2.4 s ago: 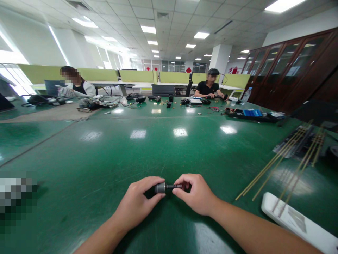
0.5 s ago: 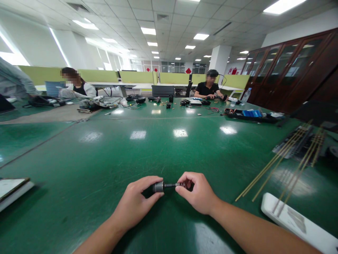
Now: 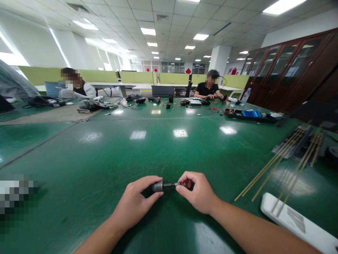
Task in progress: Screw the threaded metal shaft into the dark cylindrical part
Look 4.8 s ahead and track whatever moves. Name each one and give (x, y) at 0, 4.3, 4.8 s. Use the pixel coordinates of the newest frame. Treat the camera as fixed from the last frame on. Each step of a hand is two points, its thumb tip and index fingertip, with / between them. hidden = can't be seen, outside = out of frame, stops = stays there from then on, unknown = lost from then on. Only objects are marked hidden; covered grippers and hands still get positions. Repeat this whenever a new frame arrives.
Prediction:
right hand: (178, 187)/(180, 188) (179, 223)/(169, 215) (177, 202)/(175, 194)

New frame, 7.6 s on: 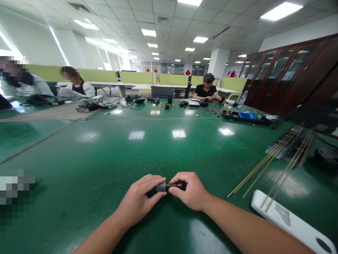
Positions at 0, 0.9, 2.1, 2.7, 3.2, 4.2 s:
dark cylindrical part with metal shaft: (165, 187) (163, 186) (161, 184) (160, 182) stops
left hand: (163, 193)/(166, 181) (160, 192)/(164, 180) (159, 189)/(162, 177) (158, 188)/(160, 176) stops

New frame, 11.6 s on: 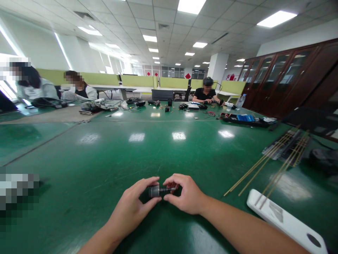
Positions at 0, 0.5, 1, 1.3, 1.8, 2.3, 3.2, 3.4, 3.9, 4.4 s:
left hand: (156, 197)/(157, 179) (159, 199)/(160, 183) (159, 199)/(161, 188) (159, 199)/(160, 187) (158, 198)/(160, 187) (157, 198)/(159, 186) (156, 196)/(158, 184) (155, 196)/(157, 184) (154, 195)/(155, 183) (152, 193)/(154, 182)
right hand: (167, 199)/(165, 187) (166, 198)/(163, 191) (167, 196)/(164, 192) (167, 196)/(165, 193) (167, 198)/(166, 192) (167, 195)/(166, 192) (167, 193)/(167, 191) (168, 193)/(167, 191) (168, 191)/(168, 190) (169, 190)/(168, 189)

